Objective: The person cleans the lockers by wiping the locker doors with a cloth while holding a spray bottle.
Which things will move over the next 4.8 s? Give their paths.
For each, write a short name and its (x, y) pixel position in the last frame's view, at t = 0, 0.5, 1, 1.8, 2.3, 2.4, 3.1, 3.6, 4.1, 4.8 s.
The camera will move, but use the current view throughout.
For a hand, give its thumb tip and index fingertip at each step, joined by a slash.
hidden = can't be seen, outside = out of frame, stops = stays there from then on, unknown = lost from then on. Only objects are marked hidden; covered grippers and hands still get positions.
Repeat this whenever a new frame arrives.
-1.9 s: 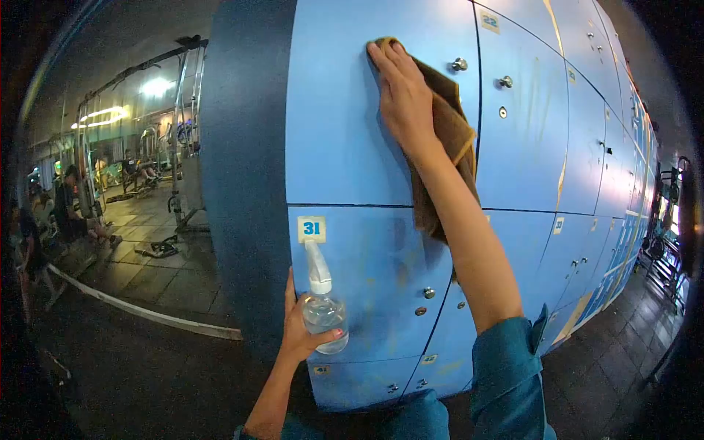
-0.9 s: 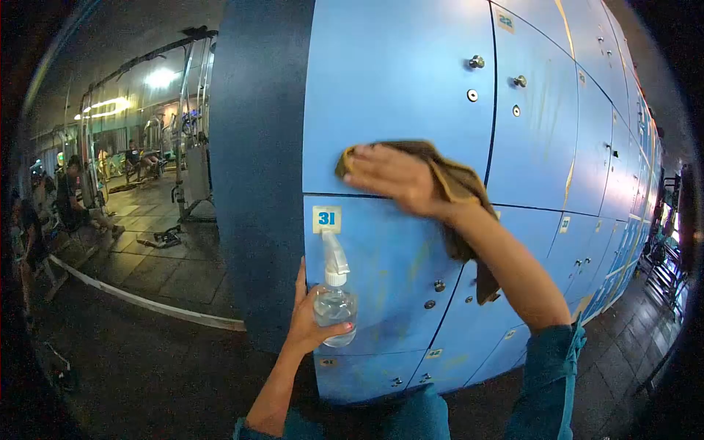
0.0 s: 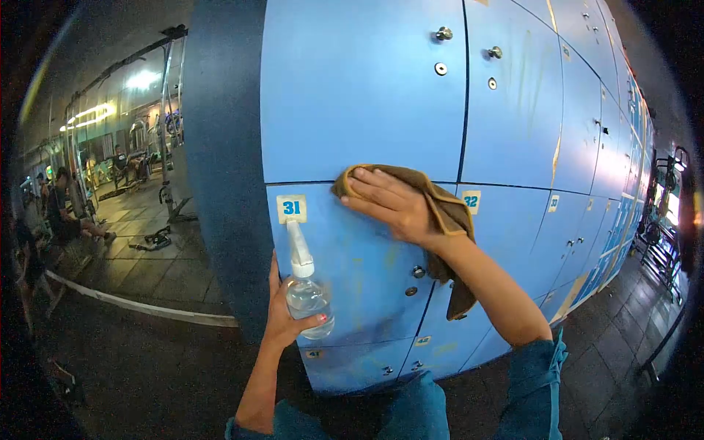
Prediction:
brown cloth with yellow trim: (445, 211) (488, 217) (460, 117) (403, 89) (425, 181) (455, 194) (464, 248) (462, 289) (400, 386) (341, 409)
clear spray bottle with white trigger: (307, 294) (306, 294) (309, 294) (309, 293) (306, 294) (307, 295) (305, 291) (308, 302) (377, 424) (423, 381)
left hand: (326, 316)/(311, 279) (325, 315)/(306, 275) (329, 317)/(310, 276) (329, 318)/(309, 281) (325, 318)/(305, 276) (324, 318)/(298, 269) (322, 315)/(303, 275) (331, 327)/(301, 281) outside/(377, 400) (325, 400)/(329, 407)
right hand: (381, 204)/(350, 195) (474, 137)/(462, 105) outside (291, 75)/(256, 59) (342, 188)/(304, 174) (379, 174)/(349, 153) (425, 215)/(399, 185) (490, 258)/(496, 235) (399, 385)/(401, 357) (436, 358)/(425, 353)

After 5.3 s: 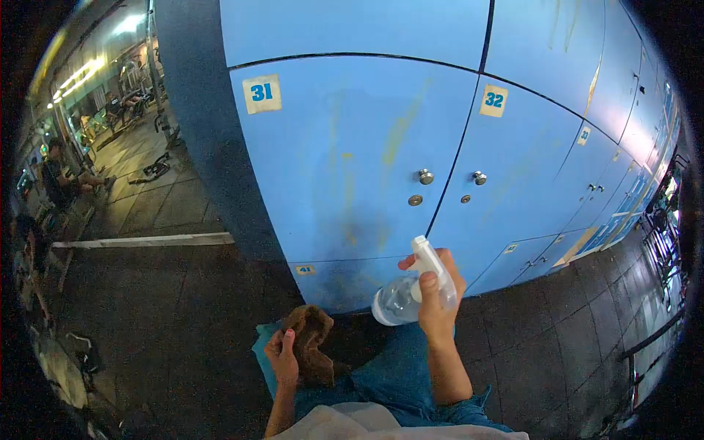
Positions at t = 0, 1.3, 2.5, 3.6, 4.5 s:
brown cloth with yellow trim: (311, 343) (321, 341) outside (348, 371) (361, 371)
clear spray bottle with white trigger: (407, 294) (460, 330) (517, 358) (474, 356) (456, 373)
left hand: (288, 331)/(284, 349) (301, 330)/(295, 341) outside (338, 341)/(341, 339) (354, 343)/(355, 343)
right hand: (424, 270)/(410, 258) (485, 308)/(477, 299) (522, 341)/(519, 339) (485, 337)/(496, 340) (450, 363)/(463, 365)

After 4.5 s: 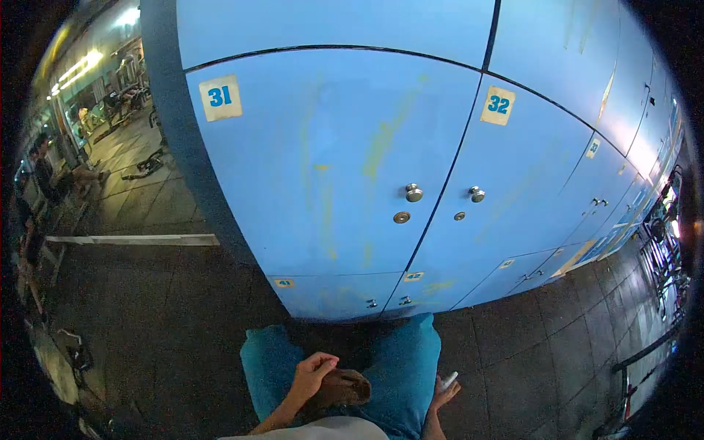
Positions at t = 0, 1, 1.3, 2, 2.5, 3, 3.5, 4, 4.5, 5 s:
brown cloth with yellow trim: (341, 389) (361, 356) (364, 347) (390, 384) (386, 383) (382, 387) (356, 366) (375, 370) (405, 181) (409, 174)
clear spray bottle with white trigger: (443, 387) (451, 391) (451, 391) (433, 385) (478, 357) (395, 351) (348, 325) (325, 315) (299, 341) (301, 374)
left hand: (334, 361)/(335, 360) (350, 333)/(354, 327) (349, 317)/(349, 302) (382, 378)/(383, 367) (384, 377)/(387, 363) (383, 391)/(396, 371) (359, 361)/(358, 332) (345, 369)/(344, 313) (314, 363)/(313, 335) (313, 390)/(313, 370)
right hand: (438, 378)/(452, 379) (387, 356)/(386, 334) (400, 339)/(388, 324) (434, 382)/(445, 384) (484, 365)/(497, 351) (387, 355)/(396, 333) (373, 371)/(394, 340) (433, 388)/(414, 376) (428, 134)/(446, 122) (332, 135)/(362, 111)

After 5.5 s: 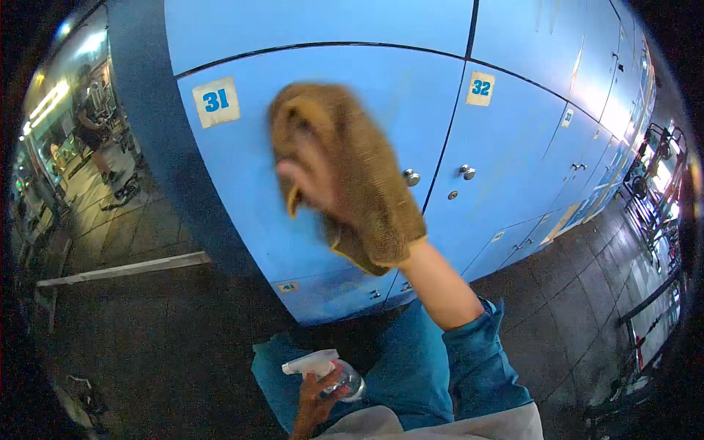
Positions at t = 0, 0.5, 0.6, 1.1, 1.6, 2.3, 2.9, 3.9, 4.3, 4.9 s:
brown cloth with yellow trim: (352, 176) (371, 147) (341, 157) (366, 198) (312, 237) (366, 236) (333, 262) (321, 284) (383, 259) (320, 264)
clear spray bottle with white trigger: (332, 376) (317, 384) (318, 384) (320, 384) (312, 386) (304, 387) (314, 382) (305, 382) (305, 380) (303, 372)
left hand: (348, 390)/(340, 371) (331, 395)/(322, 376) (333, 396)/(325, 377) (337, 396)/(325, 375) (329, 397)/(315, 376) (321, 398)/(308, 377) (330, 395)/(319, 372) (321, 394)/(306, 373) (322, 393)/(308, 371) (321, 386)/(308, 363)
right hand: (283, 168)/(294, 127) (299, 110)/(335, 106) (250, 138)/(287, 133) (322, 186)/(336, 159) (259, 247)/(262, 217) (331, 224)/(355, 203) (302, 275)/(300, 254) (297, 295)/(291, 282) (365, 255)/(379, 240) (293, 283)/(290, 261)

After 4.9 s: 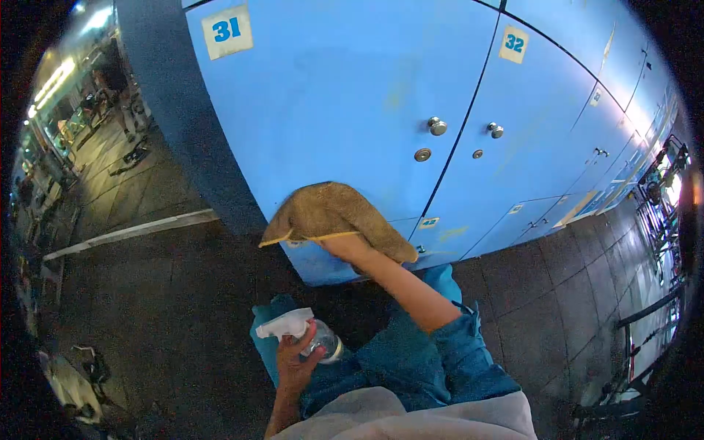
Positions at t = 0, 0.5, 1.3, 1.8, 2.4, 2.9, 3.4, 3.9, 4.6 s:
brown cloth with yellow trim: (333, 220) (422, 187) (382, 136) (351, 144) (409, 91) (427, 89) (349, 75) (293, 63) (326, 145)
clear spray bottle with white trigger: (308, 335) (290, 318) (271, 265) (309, 290) (278, 314) (275, 311) (272, 310) (272, 315) (271, 317)
left hand: (326, 351)/(313, 326) (302, 330)/(284, 302) (271, 258)/(238, 227) (319, 291)/(293, 260) (285, 312)/(254, 285) (280, 311)/(251, 285) (279, 309)/(251, 284) (286, 313)/(257, 290) (283, 315)/(255, 292)
right hand: (303, 239)/(301, 216) (397, 169)/(411, 161) (338, 125)/(363, 117) (293, 171)/(292, 156) (387, 24)/(424, 15) (408, 20)/(441, 9) (287, 45)/(316, 11) (228, 60)/(226, 25) (280, 153)/(274, 114)

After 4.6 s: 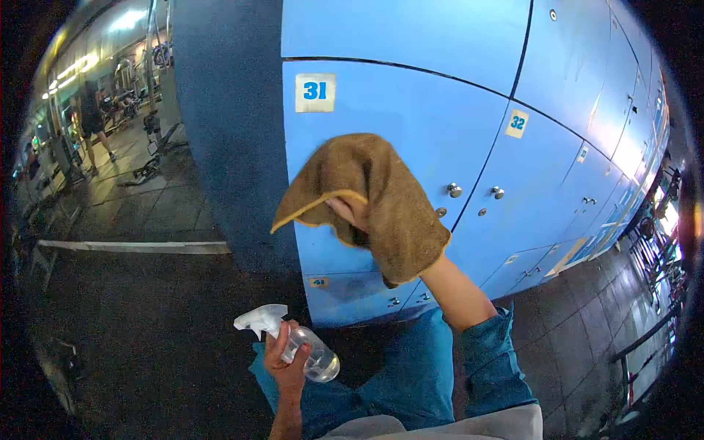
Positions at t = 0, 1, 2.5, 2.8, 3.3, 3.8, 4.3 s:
brown cloth with yellow trim: (368, 200) (405, 256) (429, 179) (444, 185) (412, 182) (456, 180) (457, 182)
clear spray bottle with white trigger: (298, 345) (313, 346) (328, 257) stops
left hand: (309, 345)/(285, 322) (322, 349)/(303, 325) (335, 253)/(325, 220) stops
right hand: (328, 202)/(328, 168) (382, 250)/(398, 224) (412, 145)/(432, 125) (433, 150)/(450, 135) (374, 170)/(392, 141) (448, 144)/(477, 118) (430, 160)/(463, 123)

